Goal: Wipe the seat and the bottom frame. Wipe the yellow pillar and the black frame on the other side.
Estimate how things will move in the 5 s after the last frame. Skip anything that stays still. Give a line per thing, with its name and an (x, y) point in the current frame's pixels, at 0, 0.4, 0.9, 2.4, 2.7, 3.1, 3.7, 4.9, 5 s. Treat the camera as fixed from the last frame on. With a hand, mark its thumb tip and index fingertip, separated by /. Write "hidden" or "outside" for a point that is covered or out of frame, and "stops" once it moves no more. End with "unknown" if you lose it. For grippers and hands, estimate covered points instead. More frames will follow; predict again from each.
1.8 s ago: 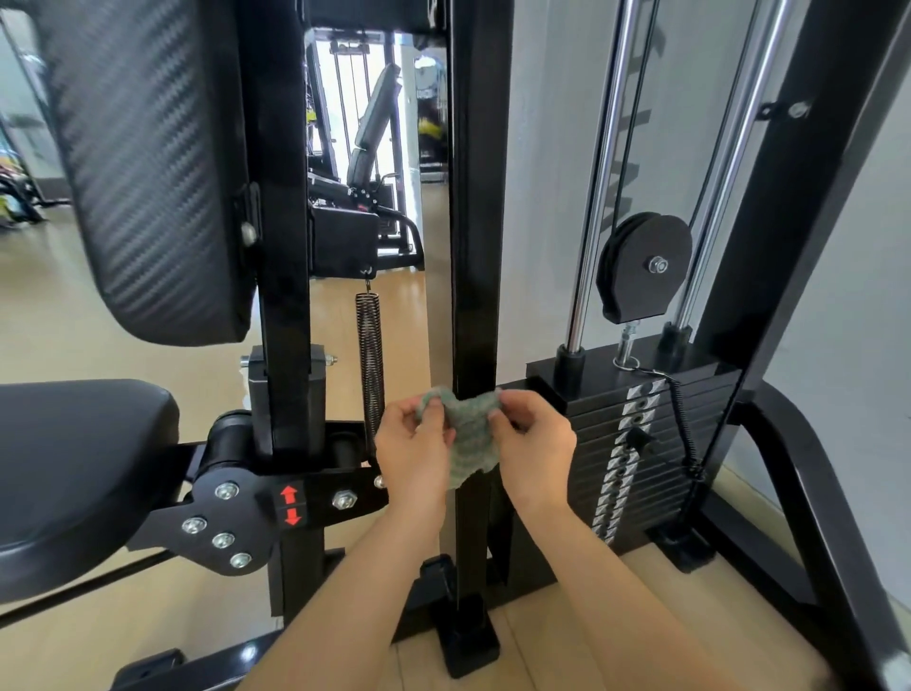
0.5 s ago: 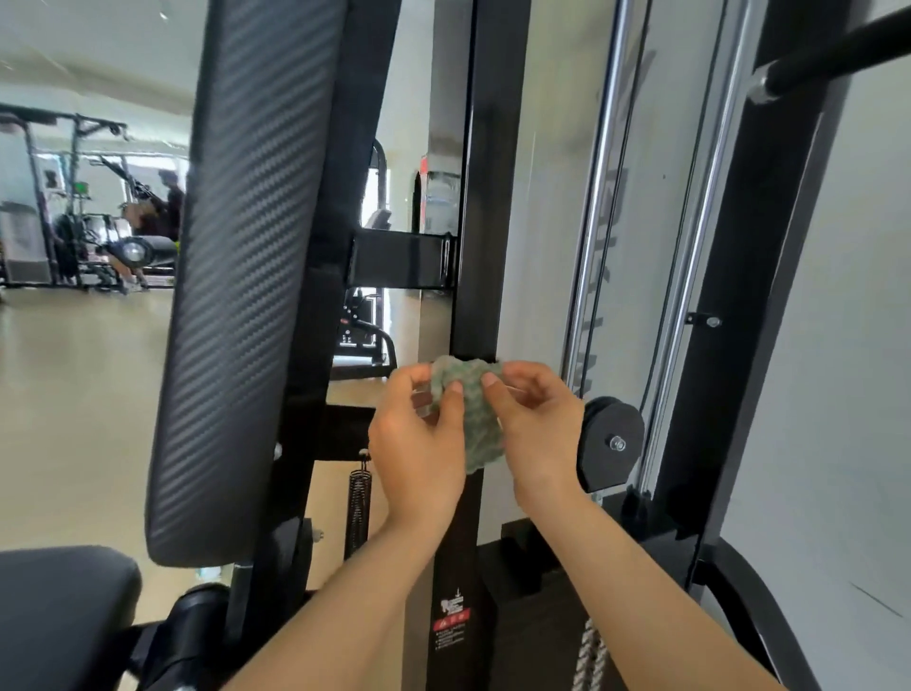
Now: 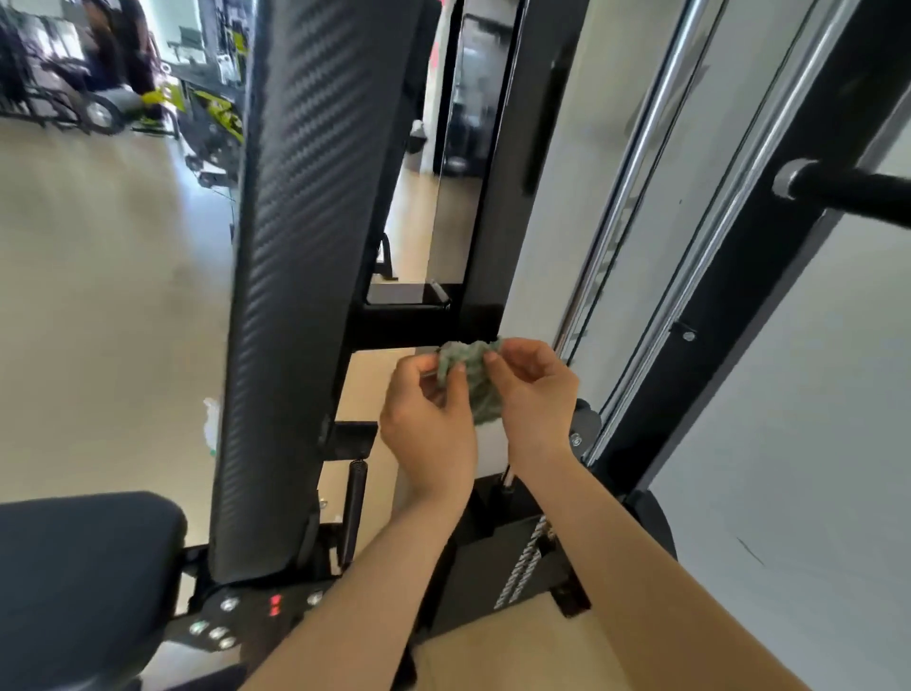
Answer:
green patterned cleaning cloth: (471, 378) (493, 297) (522, 185) outside outside outside outside hidden hidden
left hand: (454, 363)/(439, 359) (474, 279)/(456, 278) (512, 153)/(501, 134) outside outside outside outside unknown
right hand: (490, 356)/(497, 350) (513, 288)/(518, 279) (542, 200)/(544, 182) unknown

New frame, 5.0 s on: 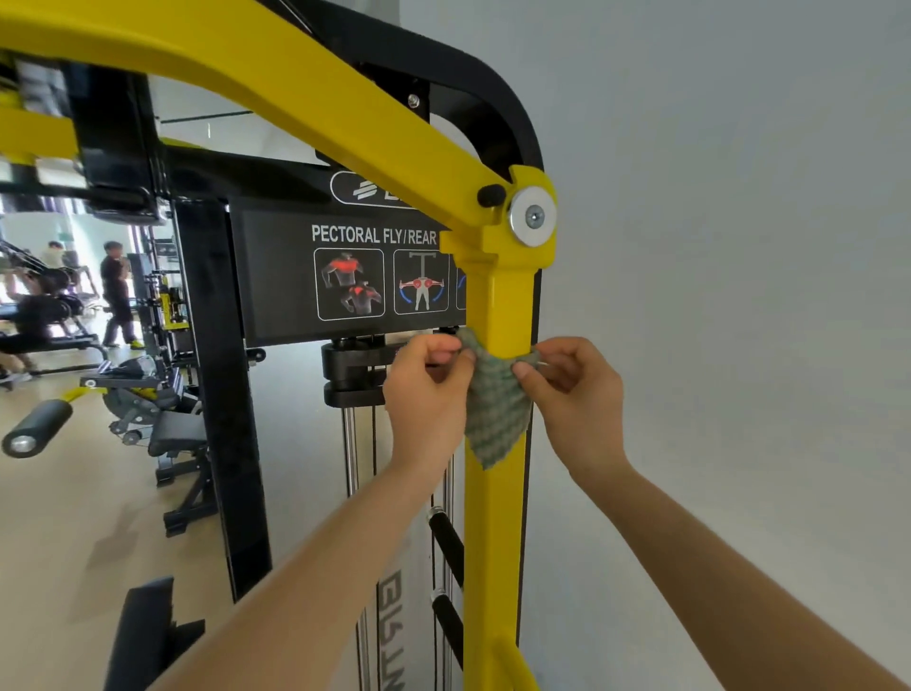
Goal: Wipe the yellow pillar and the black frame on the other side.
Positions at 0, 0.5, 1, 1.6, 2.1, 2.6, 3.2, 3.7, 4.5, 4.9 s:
green patterned cleaning cloth: (494, 400) (497, 328) (494, 447) (496, 624) (503, 675) outside (468, 653) (478, 677) outside (484, 671)
left hand: (467, 352)/(463, 345) (463, 277)/(458, 273) (463, 412)/(471, 401) (467, 585)/(474, 580) (476, 670)/(469, 633) (490, 690)/(482, 664) (470, 663)/(460, 621) outside/(468, 655) outside/(488, 688) (502, 680)/(478, 654)
right hand: (519, 368)/(536, 352) (522, 277)/(540, 281) (505, 425)/(525, 401) (506, 602)/(515, 586) (510, 677)/(518, 649) outside/(511, 661) (505, 676)/(519, 646) (511, 663)/(522, 634) (523, 652)/(536, 626) (519, 658)/(536, 632)

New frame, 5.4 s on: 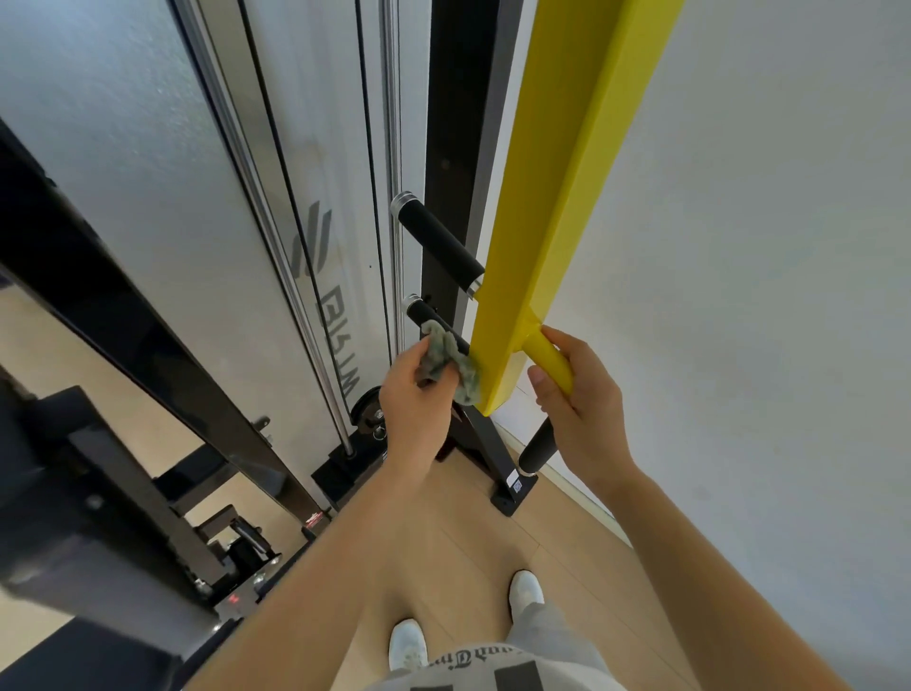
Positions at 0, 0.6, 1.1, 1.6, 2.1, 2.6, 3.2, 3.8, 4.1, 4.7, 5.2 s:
green patterned cleaning cloth: (447, 359) (462, 356) (454, 325) (460, 338) (461, 341) (495, 386) (622, 300) (524, 385) (513, 392) (509, 392) (517, 401)
left hand: (454, 363)/(445, 340) (462, 353)/(466, 340) (463, 330)/(472, 310) (485, 379)/(473, 317) (496, 384)/(476, 318) (496, 399)/(503, 362) (529, 341)/(482, 299) (565, 359)/(504, 320) (555, 374)/(476, 335) (549, 377)/(469, 339) (547, 368)/(474, 337)
right hand: (538, 365)/(545, 332) (544, 370)/(552, 337) (538, 365)/(547, 332) (539, 364)/(546, 333) (539, 367)/(546, 335) (522, 426)/(535, 355) (622, 288)/(626, 261) (516, 384)/(501, 351) (507, 394)/(493, 364) (502, 394)/(485, 359) (507, 377)/(487, 358)

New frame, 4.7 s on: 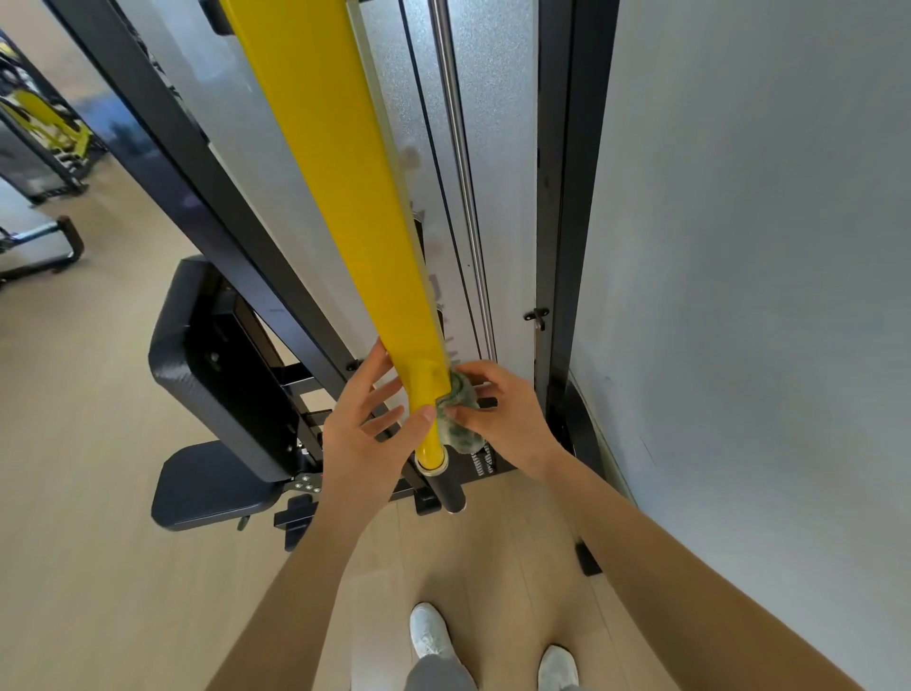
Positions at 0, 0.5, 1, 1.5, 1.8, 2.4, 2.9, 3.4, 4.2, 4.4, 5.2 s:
green patterned cleaning cloth: (460, 412) (464, 423) (463, 388) (456, 314) (453, 246) outside outside hidden hidden hidden hidden
left hand: (427, 402)/(384, 341) (429, 392)/(382, 339) (434, 404)/(388, 347) (414, 289)/(339, 251) (427, 262)/(355, 223) outside outside unknown
right hand: (449, 409)/(453, 373) (464, 398)/(455, 373) (460, 377)/(447, 356) (451, 304)/(431, 270) (442, 242)/(423, 200) outside outside unknown

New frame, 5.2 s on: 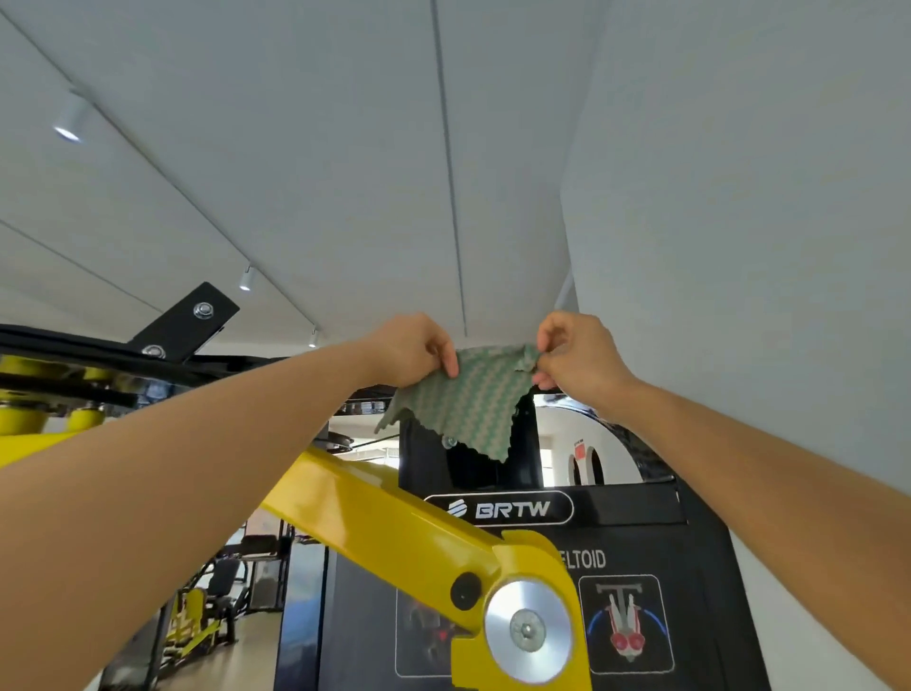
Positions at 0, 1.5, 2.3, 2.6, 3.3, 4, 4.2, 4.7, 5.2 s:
green patterned cleaning cloth: (467, 396) (543, 381) (697, 469) (705, 512) (576, 502) (571, 501) (627, 499) (712, 519) (778, 578)
left hand: (435, 357)/(454, 374) (536, 390)/(531, 360) (699, 475)/(697, 436) (710, 504)/(700, 481) (559, 517)/(549, 481) (564, 506)/(552, 479) (611, 503)/(608, 482) (687, 529)/(708, 498) (734, 528)/(732, 555)
right hand: (557, 364)/(543, 355) (567, 389)/(564, 364) (696, 492)/(686, 440) (726, 526)/(711, 485) (601, 507)/(590, 470) (605, 505)/(595, 483) (664, 510)/(654, 492) (748, 535)/(755, 546) (808, 515)/(801, 533)

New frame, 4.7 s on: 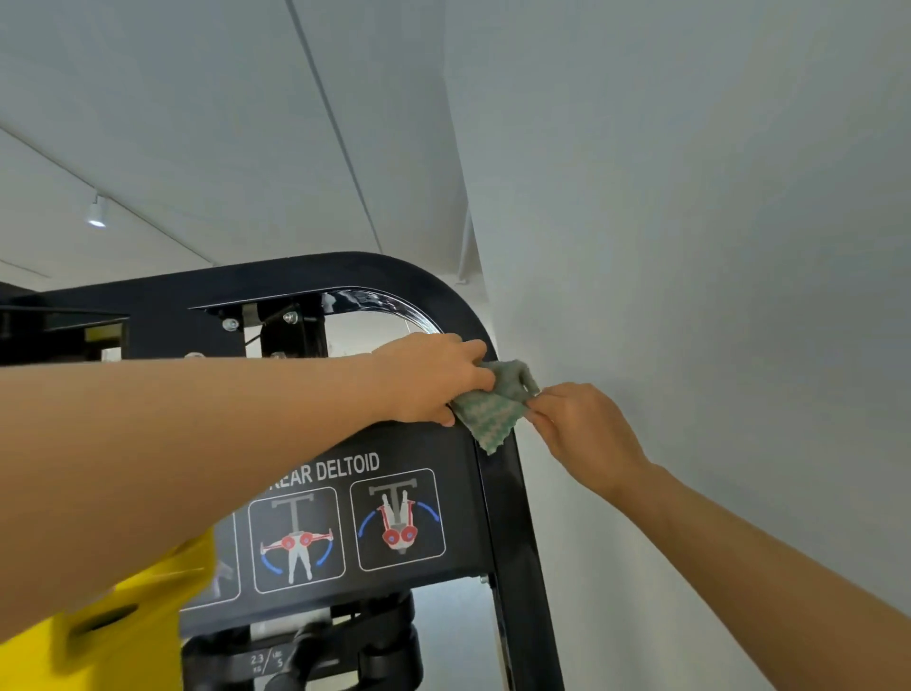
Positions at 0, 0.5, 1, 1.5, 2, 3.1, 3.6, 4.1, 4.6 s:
green patterned cleaning cloth: (494, 403) (542, 450) (562, 531) (524, 488) (468, 372) (516, 528) (544, 648) (531, 647) (532, 636)
left hand: (460, 417)/(488, 382) (499, 408)/(499, 436) (559, 479)/(551, 472) (472, 408)/(480, 417) (442, 309)/(427, 290) (498, 526)/(495, 478) (528, 659)/(517, 611) (521, 629)/(500, 599) (519, 618)/(496, 589)
right hand: (531, 413)/(537, 422) (572, 384)/(569, 404) (539, 441)/(553, 441) (548, 402)/(543, 407) (483, 331)/(491, 292) (518, 521)/(511, 474) (537, 632)/(532, 577) (539, 592)/(534, 546) (542, 608)/(539, 568)

